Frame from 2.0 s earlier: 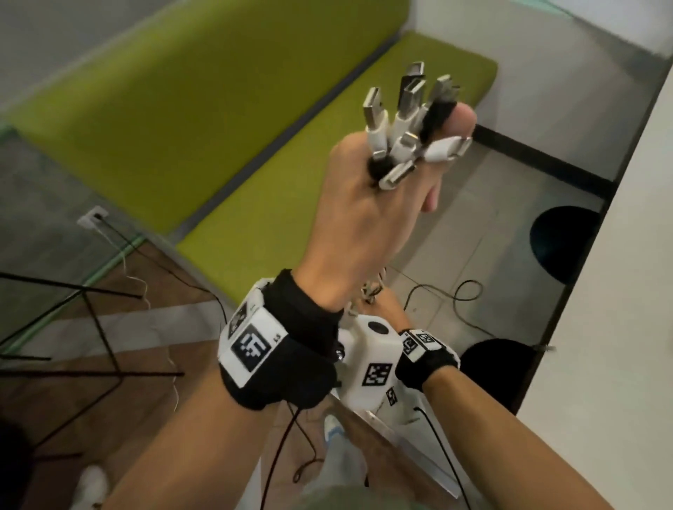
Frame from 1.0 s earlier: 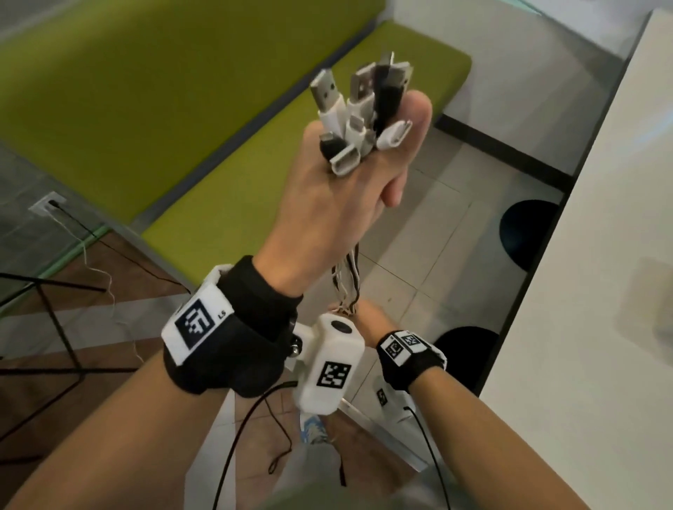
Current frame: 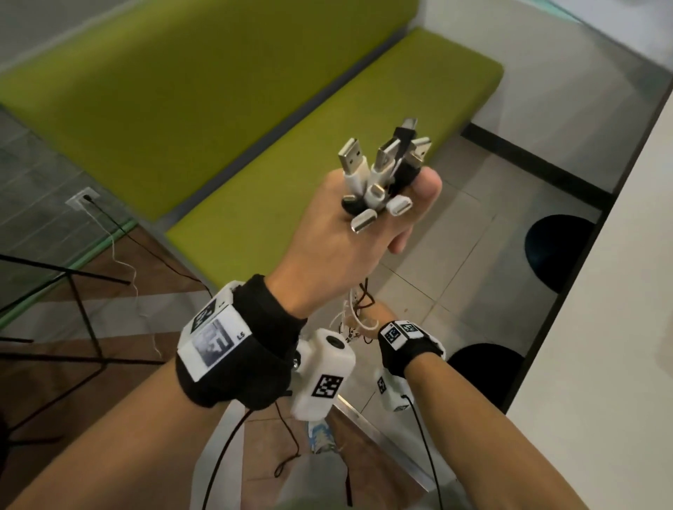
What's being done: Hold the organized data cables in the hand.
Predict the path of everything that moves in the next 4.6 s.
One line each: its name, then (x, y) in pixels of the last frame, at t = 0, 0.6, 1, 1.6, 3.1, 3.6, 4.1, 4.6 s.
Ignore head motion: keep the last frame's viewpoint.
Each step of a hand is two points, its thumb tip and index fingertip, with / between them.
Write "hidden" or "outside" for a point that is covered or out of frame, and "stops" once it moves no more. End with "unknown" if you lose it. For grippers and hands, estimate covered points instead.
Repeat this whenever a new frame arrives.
bundle of black and white data cables: (381, 189) (346, 276) (350, 285) (328, 268) (266, 239) (292, 230) (297, 231) (325, 235)
left hand: (450, 156)/(423, 217) (375, 131)/(372, 190) (369, 165)/(363, 203) (328, 119)/(328, 185) outside/(177, 69) outside/(247, 91) outside/(243, 90) (335, 17)/(327, 111)
right hand: (350, 320)/(347, 312) (364, 330)/(367, 298) (391, 302)/(409, 296) (357, 346)/(381, 310) (371, 346)/(373, 348) (332, 310)/(335, 314) (379, 321)/(366, 302) (324, 346)/(315, 340)

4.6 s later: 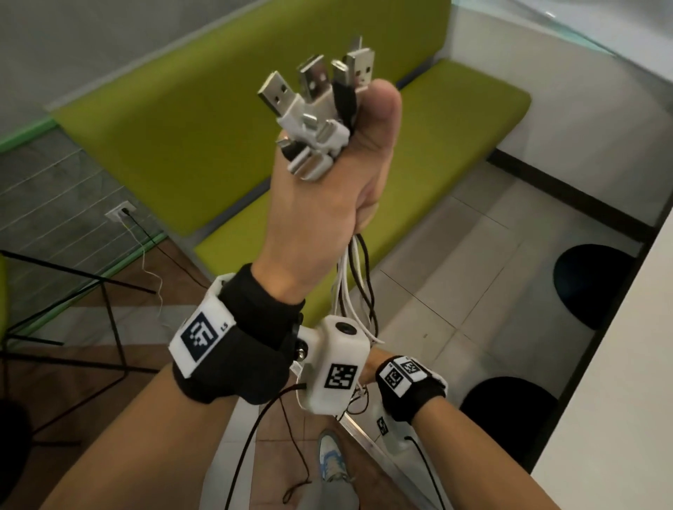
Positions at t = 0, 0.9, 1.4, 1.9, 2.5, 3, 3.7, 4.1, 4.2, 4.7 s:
bundle of black and white data cables: (355, 268) (401, 282) (403, 297) (401, 280) (363, 264) (359, 268) (345, 251) (336, 249) (327, 247) (313, 244)
left hand: (392, 94)/(377, 173) (494, 80)/(423, 191) (506, 106)/(424, 213) (453, 90)/(409, 177) (384, 56)/(358, 155) (361, 71)/(341, 154) (280, 24)/(267, 102) (292, 8)/(268, 81) unknown
right hand: (345, 374)/(336, 367) (379, 329)/(364, 315) (399, 332)/(398, 330) (433, 305)/(426, 288) (360, 321)/(352, 329) (402, 334)/(393, 334) (445, 370)/(450, 375) (428, 378)/(431, 368) (422, 376)/(424, 370) (431, 369)/(436, 369)

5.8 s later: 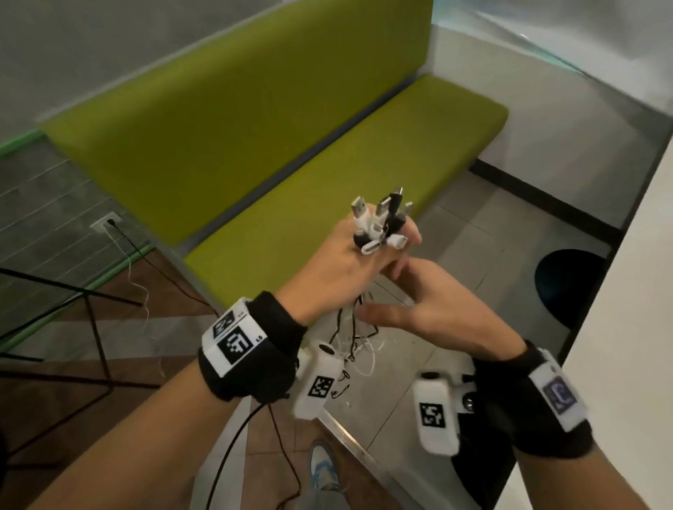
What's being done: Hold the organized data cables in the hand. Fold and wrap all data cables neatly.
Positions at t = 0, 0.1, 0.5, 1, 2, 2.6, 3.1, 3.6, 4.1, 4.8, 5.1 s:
bundle of black and white data cables: (368, 263) (373, 258) (409, 275) (479, 317) (670, 409) outside outside outside outside outside outside
left hand: (409, 226)/(407, 242) (409, 232)/(408, 232) (455, 252)/(472, 232) (462, 327)/(451, 277) (478, 380)/(487, 340) outside/(659, 462) outside outside outside outside outside/(634, 503)
right hand: (356, 314)/(355, 268) (350, 290)/(344, 261) (387, 283)/(366, 272) (503, 224)/(496, 285) outside outside outside outside outside outside outside

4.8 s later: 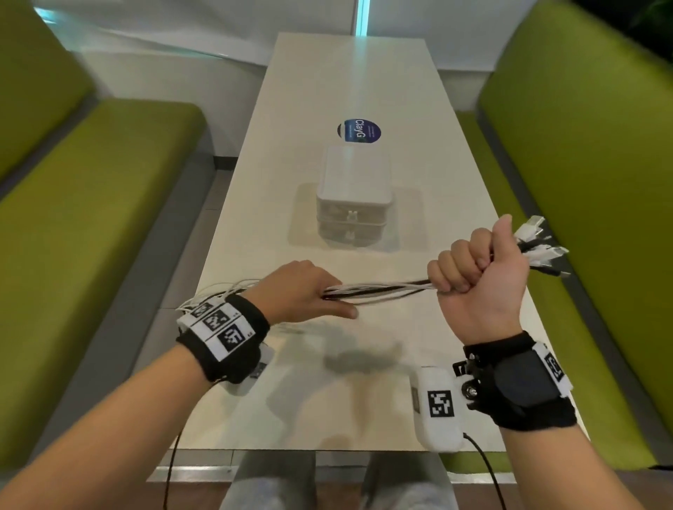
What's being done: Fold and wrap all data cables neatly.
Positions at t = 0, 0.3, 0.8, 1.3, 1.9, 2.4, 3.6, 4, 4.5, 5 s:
bundle of black and white data cables: (384, 289) (386, 293) (385, 297) (428, 288) (412, 291) (395, 304) (370, 289) (369, 285) (370, 286) (375, 296)
left hand: (360, 310)/(328, 308) (268, 320)/(250, 322) (182, 285)/(167, 266) (457, 303)/(453, 275) (413, 294)/(395, 321) (383, 312)/(347, 322) (367, 305)/(342, 303) (358, 276)/(327, 295) (352, 294)/(323, 310) (376, 273)/(366, 296)
right hand: (505, 218)/(490, 269) (533, 223)/(516, 274) (547, 210)/(529, 261) (520, 209)/(504, 262) (500, 225)/(483, 274) (475, 225)/(485, 277) (359, 304)/(359, 317) (345, 291)/(348, 299) (352, 295)/(338, 290) (384, 249)/(380, 278)

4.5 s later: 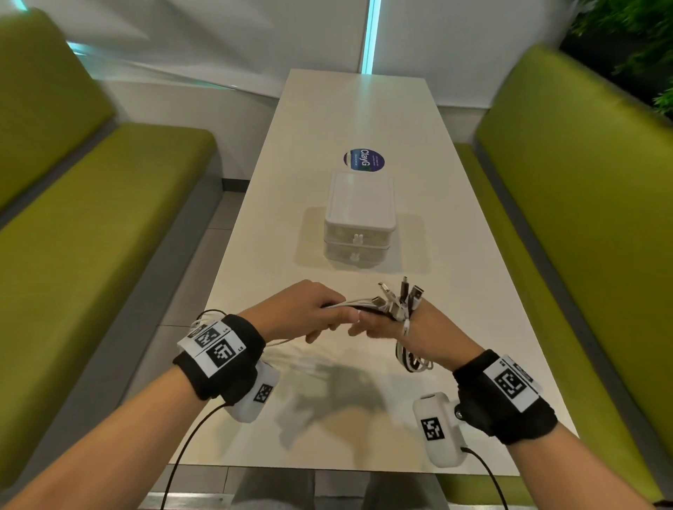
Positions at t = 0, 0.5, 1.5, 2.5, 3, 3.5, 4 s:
bundle of black and white data cables: (376, 305) (381, 315) (381, 312) (389, 316) (377, 335) (379, 349) (371, 318)
left hand: (359, 312)/(331, 327) (382, 293)/(372, 315) (380, 321)/(370, 267) (386, 338)/(366, 327) (379, 352)/(342, 358) (358, 336)/(321, 343) (360, 320)/(345, 338)
right hand: (360, 313)/(346, 307) (390, 270)/(385, 298) (391, 264)/(379, 294) (399, 259)/(393, 285) (413, 253)/(427, 296) (369, 273)/(396, 290) (335, 331)/(344, 331)

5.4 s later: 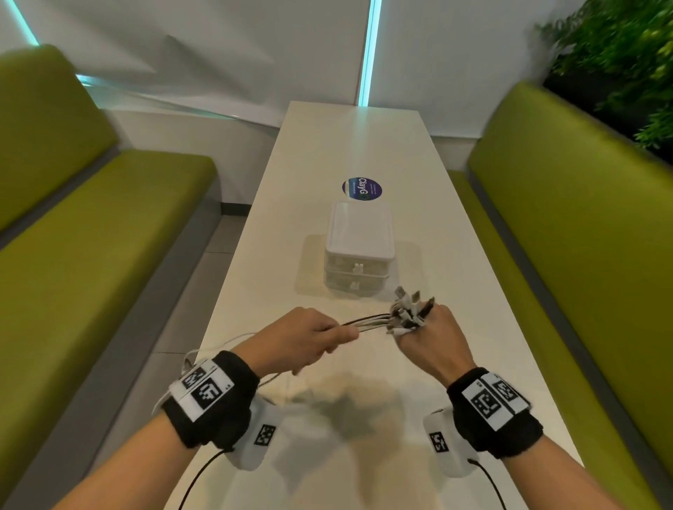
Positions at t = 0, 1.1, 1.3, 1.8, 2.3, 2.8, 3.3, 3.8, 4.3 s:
bundle of black and white data cables: (379, 321) (362, 331) (363, 341) (341, 341) (317, 346) (315, 341) (320, 342) (331, 345) (326, 348)
left hand: (362, 332)/(329, 352) (348, 326)/(320, 344) (353, 335)/(363, 304) (283, 347)/(251, 352) (220, 332)/(201, 338) (170, 334)/(164, 336) (209, 291)/(245, 272) (269, 346)/(243, 338) (257, 353)/(222, 349)
right hand: (390, 325)/(384, 332) (377, 350)/(386, 349) (368, 353)/(379, 356) (382, 349)/(372, 349) (383, 354)/(375, 360) (394, 347)/(393, 352) (391, 348)/(389, 349) (390, 353)/(387, 355) (386, 353)/(395, 354)

